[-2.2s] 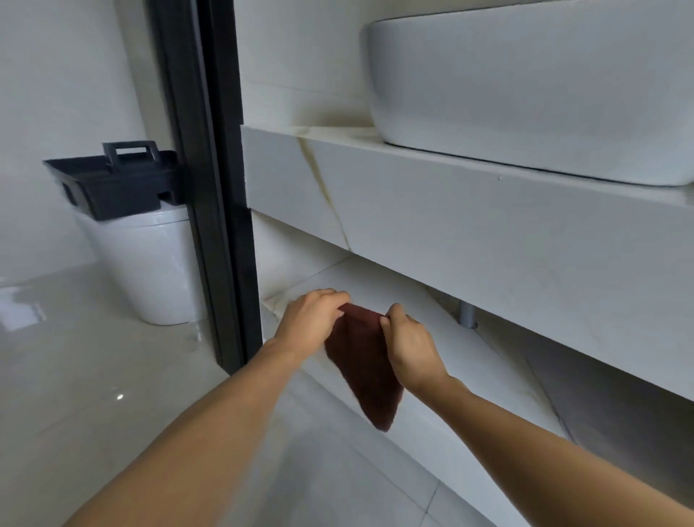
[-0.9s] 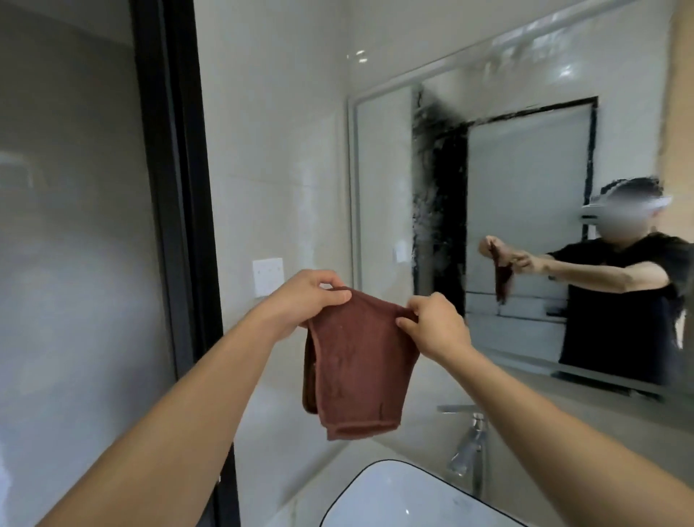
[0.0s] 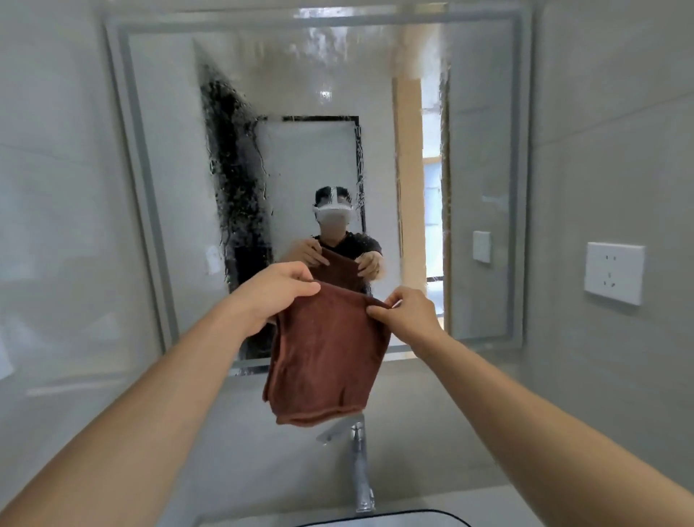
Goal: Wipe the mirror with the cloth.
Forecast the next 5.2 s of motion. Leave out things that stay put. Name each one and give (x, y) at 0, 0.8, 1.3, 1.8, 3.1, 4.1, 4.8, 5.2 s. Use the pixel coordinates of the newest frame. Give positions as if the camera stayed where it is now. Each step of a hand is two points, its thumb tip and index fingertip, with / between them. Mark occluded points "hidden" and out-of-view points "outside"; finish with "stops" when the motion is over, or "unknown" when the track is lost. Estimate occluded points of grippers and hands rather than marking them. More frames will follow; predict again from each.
brown cleaning cloth: (325, 353) (359, 355) (372, 349) (409, 208) (273, 109) (235, 75) (165, 73) (221, 73)
left hand: (319, 285)/(315, 289) (362, 290)/(357, 298) (384, 289)/(377, 297) (346, 215)/(356, 223) (240, 122)/(235, 125) (185, 161)/(185, 168) (136, 148)/(145, 142) (134, 176)/(140, 180)
right hand: (366, 307)/(383, 309) (384, 335)/(398, 334) (391, 314)/(365, 321) (410, 183)/(408, 183) (239, 125)/(231, 100) (208, 89)/(199, 51) (132, 93)/(115, 57) (186, 88)/(176, 53)

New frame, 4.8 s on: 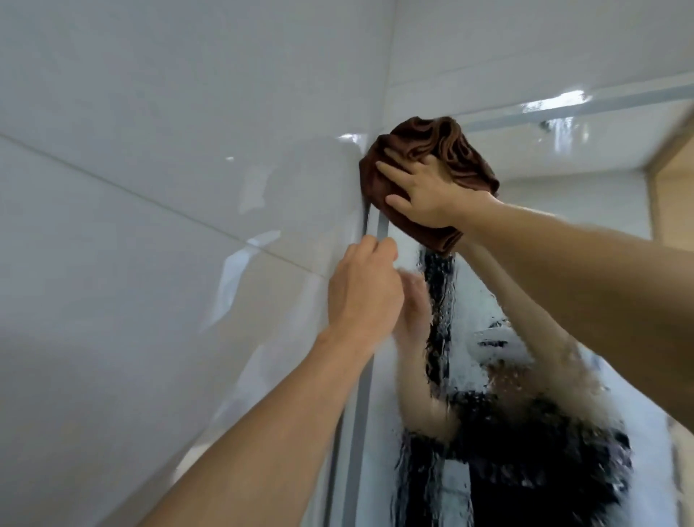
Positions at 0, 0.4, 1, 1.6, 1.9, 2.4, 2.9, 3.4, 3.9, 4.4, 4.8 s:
brown cleaning cloth: (429, 176) (511, 169) (445, 289) (669, 165) outside outside outside outside outside outside outside
left hand: (383, 260)/(395, 252) (375, 299)/(381, 306) (430, 267)/(412, 245) outside outside outside outside outside outside outside outside
right hand: (386, 197)/(380, 162) (457, 189)/(452, 151) (455, 228)/(451, 216) outside outside outside outside unknown

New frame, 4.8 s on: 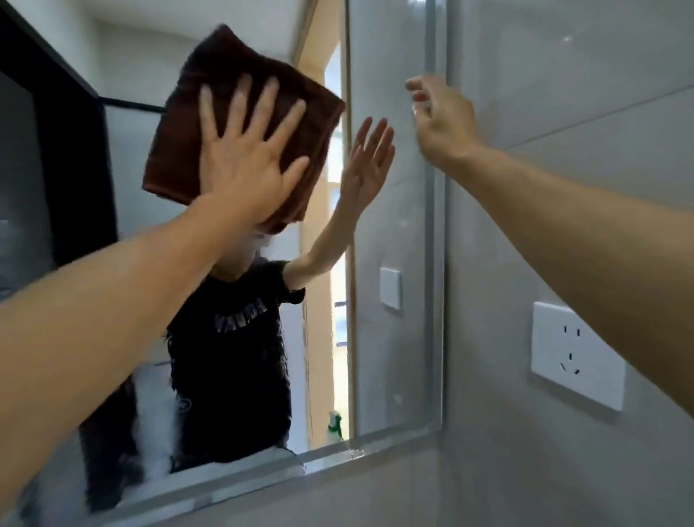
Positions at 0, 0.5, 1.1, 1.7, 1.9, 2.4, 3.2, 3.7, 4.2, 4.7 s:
brown cleaning cloth: (243, 130) (300, 350) (361, 312) (288, 430) (180, 453) (341, 413) (106, 256) (77, 244) outside outside
left hand: (303, 157)/(293, 103) (326, 373)/(345, 329) (398, 324)/(398, 279) (305, 466)/(329, 427) (209, 493)/(241, 445) (357, 446)/(375, 413) (164, 290)/(143, 213) outside/(41, 171) outside outside
right hand: (417, 104)/(409, 85) (401, 183)/(390, 165) (415, 179)/(397, 156) (397, 248)/(382, 231) (352, 252)/(342, 223) (322, 251)/(311, 222) (155, 290)/(137, 255) (53, 235)/(99, 181) outside outside

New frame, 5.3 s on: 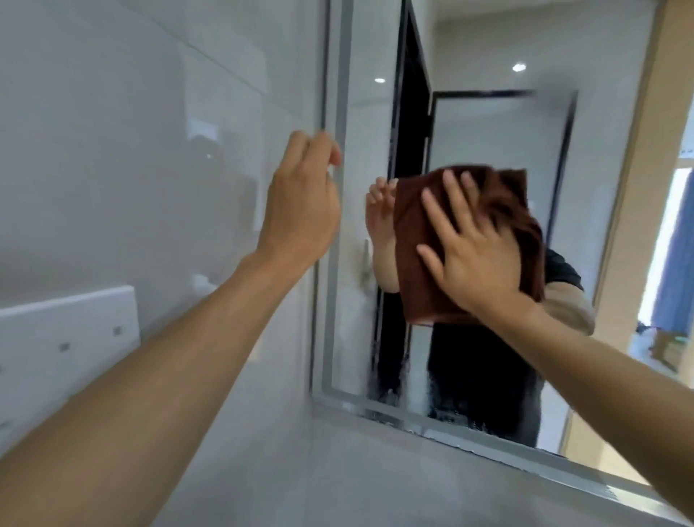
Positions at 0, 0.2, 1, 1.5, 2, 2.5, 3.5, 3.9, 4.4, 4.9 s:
brown cleaning cloth: (468, 243) (401, 200) (355, 378) (575, 425) (391, 380) (635, 442) (567, 339) outside (609, 197) outside
left hand: (311, 175)/(331, 162) (301, 140)/(323, 126) (345, 270)/(353, 264) (389, 276)/(389, 273) (381, 253)/(375, 250) (554, 271)/(552, 267) (528, 232)/(525, 227) (668, 191)/(660, 195) (654, 175)/(608, 129) outside
right hand: (424, 243)/(435, 190) (360, 199)/(380, 147) (323, 398)/(325, 347) (518, 422)/(528, 371) (364, 391)/(365, 343) (575, 430)/(595, 382) (515, 334)/(521, 284) (626, 224)/(650, 162) outside/(686, 77) outside

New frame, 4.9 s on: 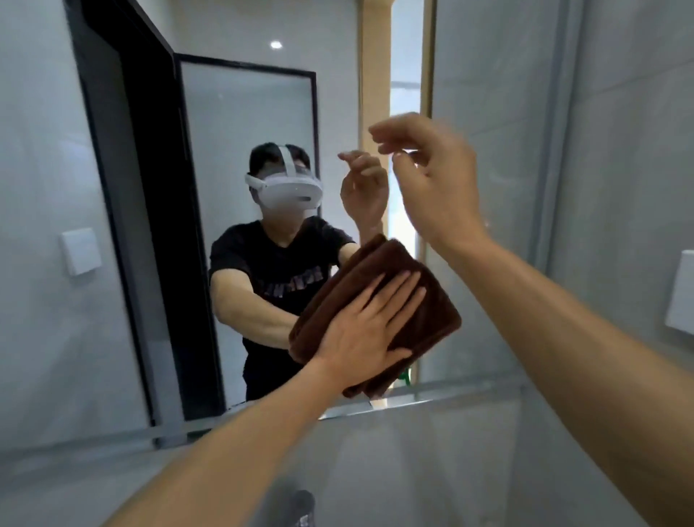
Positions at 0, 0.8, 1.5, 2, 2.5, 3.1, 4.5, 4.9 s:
brown cleaning cloth: (374, 317) (448, 313) (491, 164) (490, 368) (409, 61) outside outside outside
left hand: (407, 345)/(416, 285) (480, 330)/(490, 279) (539, 176)/(528, 117) (513, 390)/(529, 353) (458, 63)/outside outside outside outside
right hand: (405, 159)/(375, 136) (550, 241)/(534, 230) (603, 197)/(575, 189) (555, 274)/(537, 271) (517, 153)/(506, 146) outside outside outside

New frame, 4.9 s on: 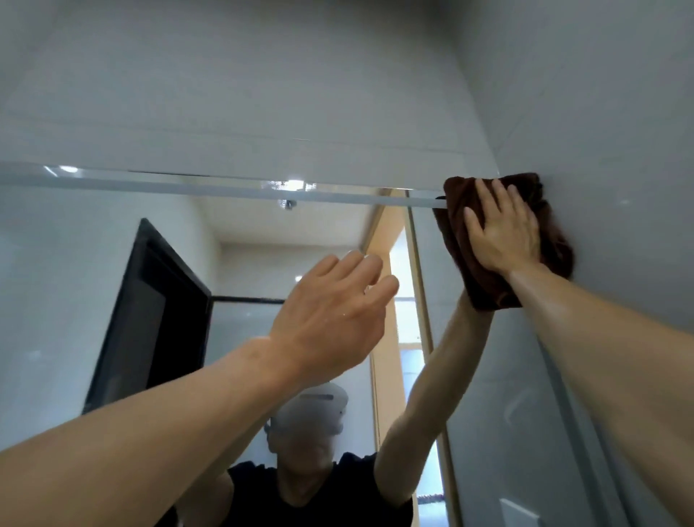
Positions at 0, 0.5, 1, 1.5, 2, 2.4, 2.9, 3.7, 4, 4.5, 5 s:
brown cleaning cloth: (503, 239) (390, 244) (161, 222) (20, 207) outside (182, 227) (10, 449) outside (74, 336) outside outside
left hand: (372, 305)/(374, 296) (232, 300)/(223, 295) outside outside outside outside outside outside outside outside outside
right hand: (468, 210)/(481, 184) (339, 212)/(363, 181) (86, 198)/(119, 164) outside outside (109, 207)/(143, 170) outside outside outside/(8, 288) outside outside

